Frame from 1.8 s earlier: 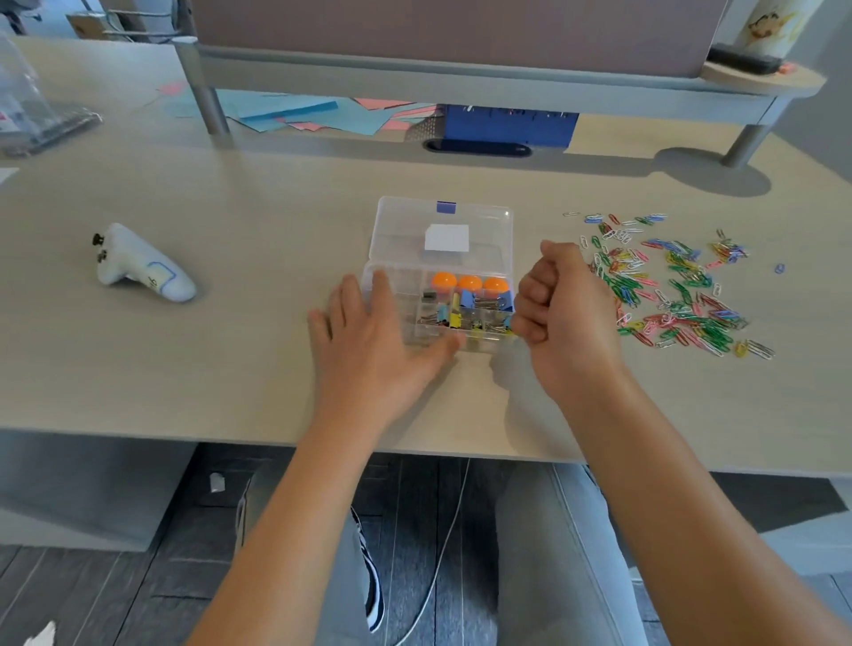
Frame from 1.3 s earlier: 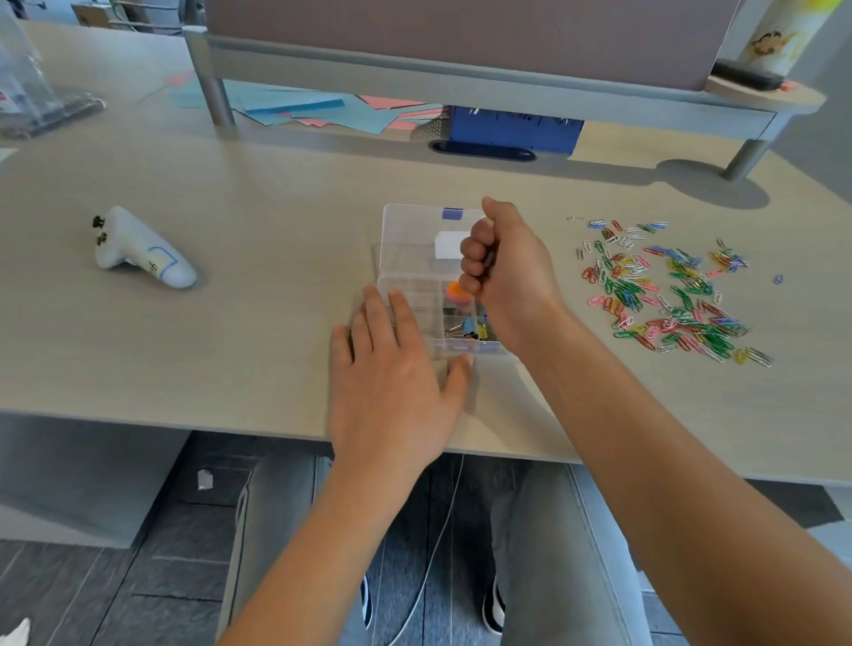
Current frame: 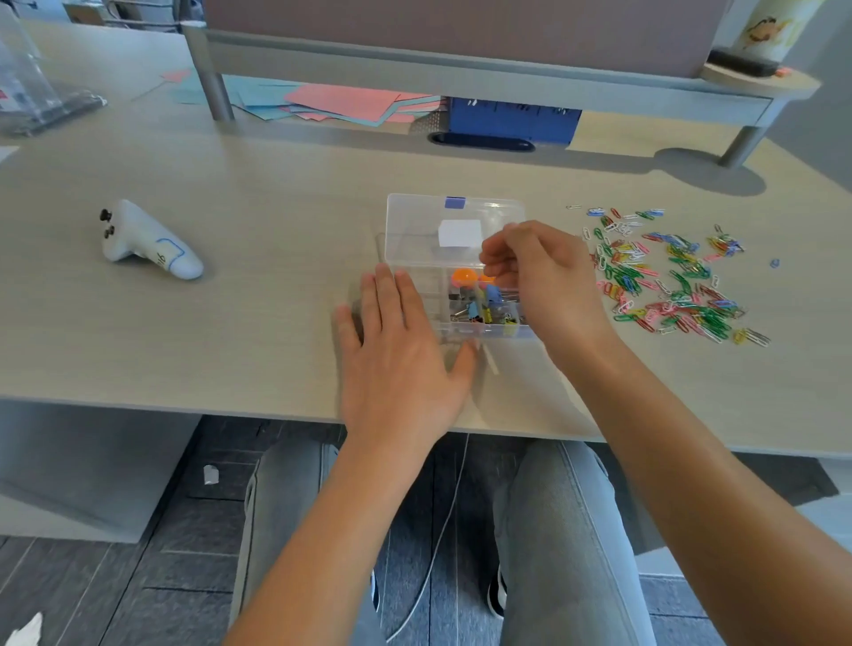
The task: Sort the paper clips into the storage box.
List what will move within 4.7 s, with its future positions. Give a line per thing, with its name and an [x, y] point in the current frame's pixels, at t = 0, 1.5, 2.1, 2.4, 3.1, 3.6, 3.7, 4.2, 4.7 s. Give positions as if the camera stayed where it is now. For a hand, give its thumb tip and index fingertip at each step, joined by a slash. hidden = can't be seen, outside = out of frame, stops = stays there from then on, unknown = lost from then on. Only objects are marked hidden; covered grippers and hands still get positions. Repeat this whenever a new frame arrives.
pile of colorful paper clips: [666, 277] [655, 282] [630, 292] [641, 291] [706, 302] [662, 291] [661, 291] [731, 314] [739, 319]
left hand: [471, 332]/[393, 268] [657, 254]/[601, 216] [574, 206]/[555, 191] [581, 210]/[561, 199] [694, 239]/[677, 253] [611, 214]/[599, 225] [622, 225]/[608, 244] [716, 284]/[677, 259] [733, 290]/[688, 278]
right hand: [517, 234]/[488, 256] [680, 209]/[696, 202] [598, 220]/[569, 210] [633, 247]/[595, 233] [732, 271]/[727, 263] [654, 281]/[631, 257] [667, 282]/[639, 263] [781, 301]/[755, 298] [780, 303]/[759, 305]

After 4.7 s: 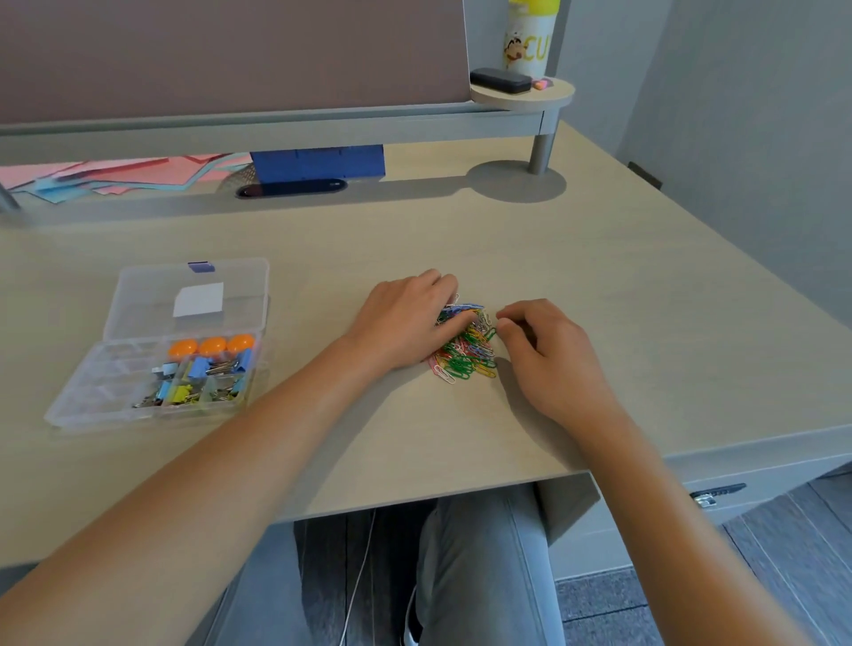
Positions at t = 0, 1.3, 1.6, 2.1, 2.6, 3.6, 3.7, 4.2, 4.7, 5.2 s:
pile of colorful paper clips: [466, 346] [412, 323] [424, 327] [402, 321] [429, 336] stops
handful of colorful paper clips: hidden [398, 262] [398, 274] [382, 279] [351, 286] [128, 337] [130, 341] [139, 362] [148, 381] [118, 383]
left hand: [474, 313]/[441, 306] [389, 238]/[362, 269] [390, 252]/[363, 282] [369, 261]/[339, 292] [333, 263]/[303, 302] [93, 310]/[60, 356] [103, 318]/[74, 362] [115, 330]/[91, 362] [121, 322]/[95, 349] [90, 317]/[60, 362]
right hand: [508, 321]/[498, 323] [394, 321]/[424, 324] [415, 317]/[455, 293] [418, 299]/[440, 302] [443, 282]/[449, 299] [288, 353]/[293, 368] [286, 354]/[293, 367] stops

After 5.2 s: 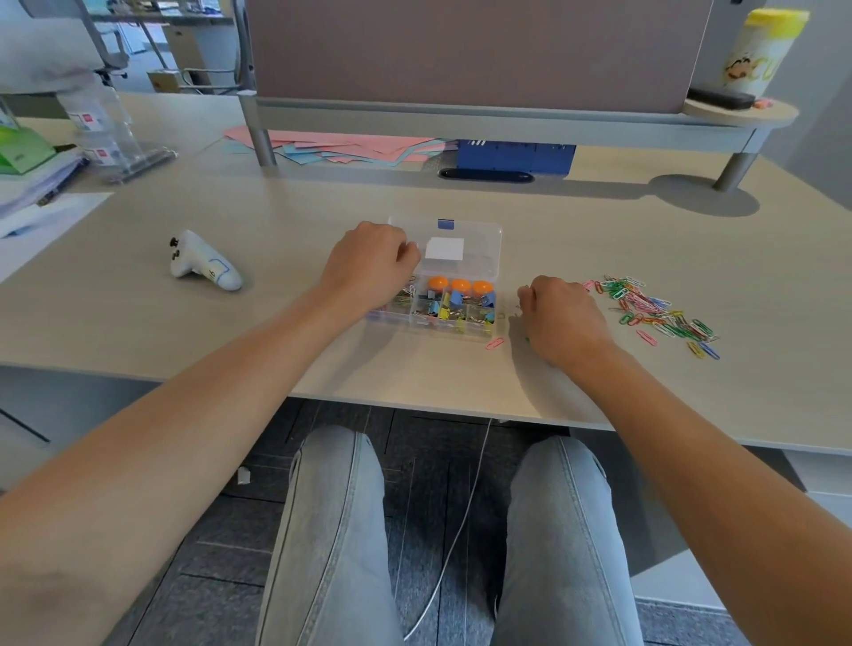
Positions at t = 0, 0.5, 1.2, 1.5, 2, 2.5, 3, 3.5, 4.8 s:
left hand: [405, 243]/[387, 271] [359, 237]/[352, 258] [351, 273]/[347, 265] stops
right hand: [527, 298]/[537, 314] [524, 281]/[530, 307] [415, 227]/[424, 260] [379, 234]/[388, 257] [372, 236]/[384, 255] [395, 235]/[408, 259] [381, 256]/[403, 269] [384, 246]/[402, 261] [380, 247]/[404, 264]

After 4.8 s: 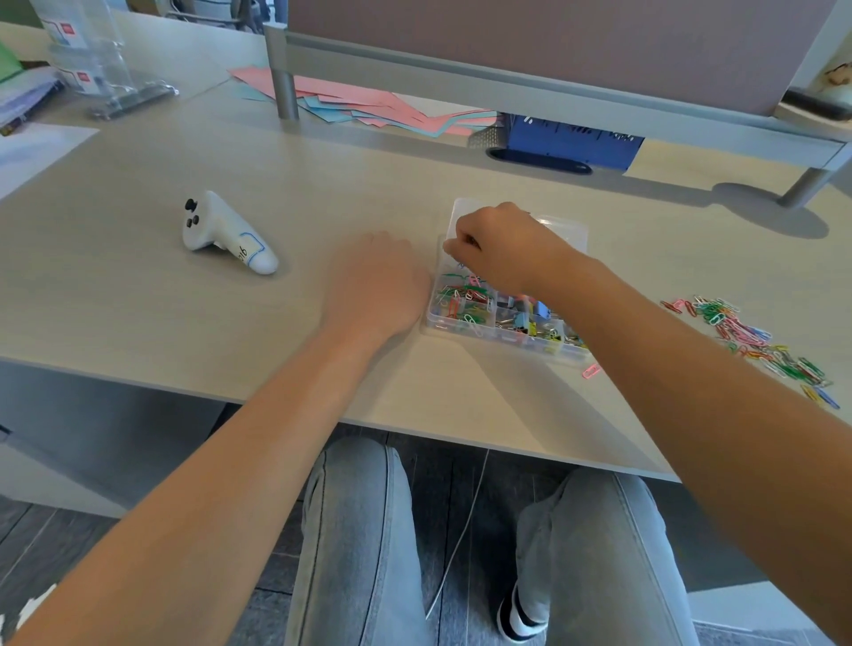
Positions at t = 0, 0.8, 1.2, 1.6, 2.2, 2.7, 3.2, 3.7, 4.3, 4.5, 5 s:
right hand: [453, 238]/[482, 263] [446, 238]/[474, 258] [458, 217]/[485, 245] [431, 270]/[467, 294] [428, 236]/[462, 276] [494, 213]/[483, 260] [449, 249]/[464, 245] [466, 260]/[458, 260] [487, 264]/[456, 272] [492, 260]/[464, 268] [466, 289]/[455, 283]

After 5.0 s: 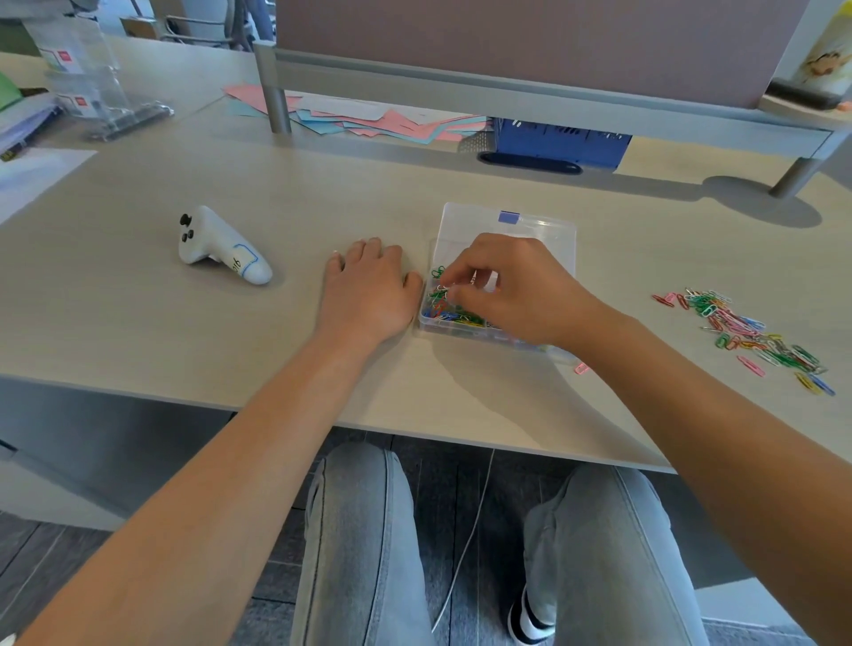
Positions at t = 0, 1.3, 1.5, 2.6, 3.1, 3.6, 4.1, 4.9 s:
pile of colorful paper clips: [743, 334] [743, 334] [743, 334] [743, 334] [743, 334] [740, 320] [722, 321] [710, 361]
left hand: [406, 271]/[392, 257] [406, 271]/[392, 262] [407, 271]/[393, 262] [427, 261]/[422, 247] [678, 382]/[657, 330] [704, 407]/[658, 347] [711, 324]/[713, 287] [691, 318]/[647, 280]
right hand: [456, 291]/[445, 284] [474, 291]/[467, 292] [464, 285]/[463, 288] [575, 286]/[562, 292] [727, 374]/[706, 358] [745, 369]/[739, 339] [779, 326]/[777, 324] [787, 330]/[745, 304]

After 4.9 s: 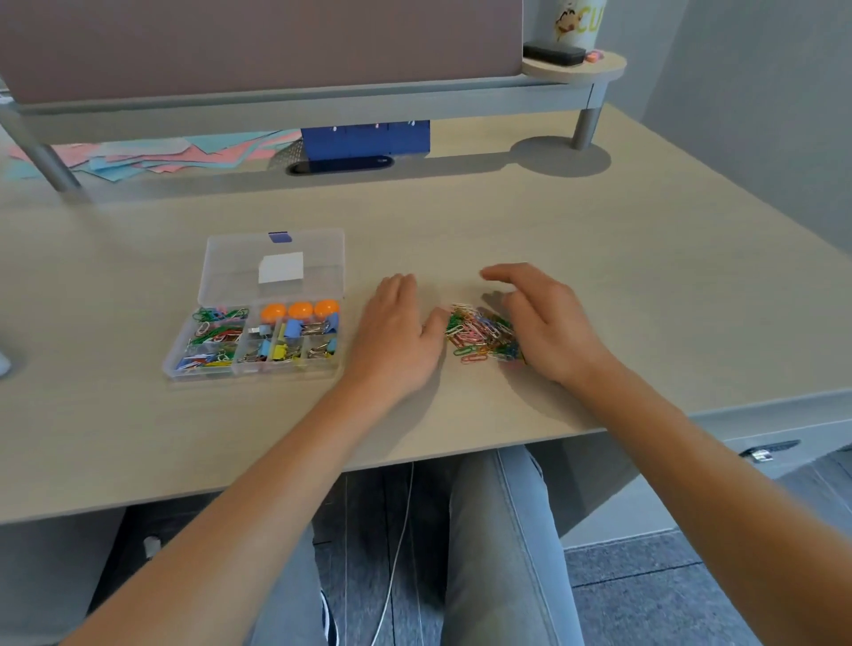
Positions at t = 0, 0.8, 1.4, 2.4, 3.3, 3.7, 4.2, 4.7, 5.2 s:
pile of colorful paper clips: [481, 333] [507, 330] [517, 327] [484, 314] [471, 308] [490, 324] stops
small bunch of colorful paper clips: hidden hidden [493, 321] [436, 264] [413, 276] [375, 277] [202, 288] hidden hidden
left hand: [438, 301]/[408, 271] [546, 344]/[497, 313] [530, 262]/[496, 290] [432, 223]/[426, 260] [406, 236]/[403, 273] [368, 231]/[365, 274] [192, 242]/[169, 293] [218, 271]/[195, 318] [217, 270]/[200, 316]
right hand: [515, 294]/[486, 275] [581, 307]/[566, 309] [575, 304]/[567, 294] [472, 317]/[485, 304] [491, 289]/[494, 287] [505, 265]/[516, 292] [376, 319]/[396, 344] [379, 332]/[397, 345] [380, 322]/[397, 346]

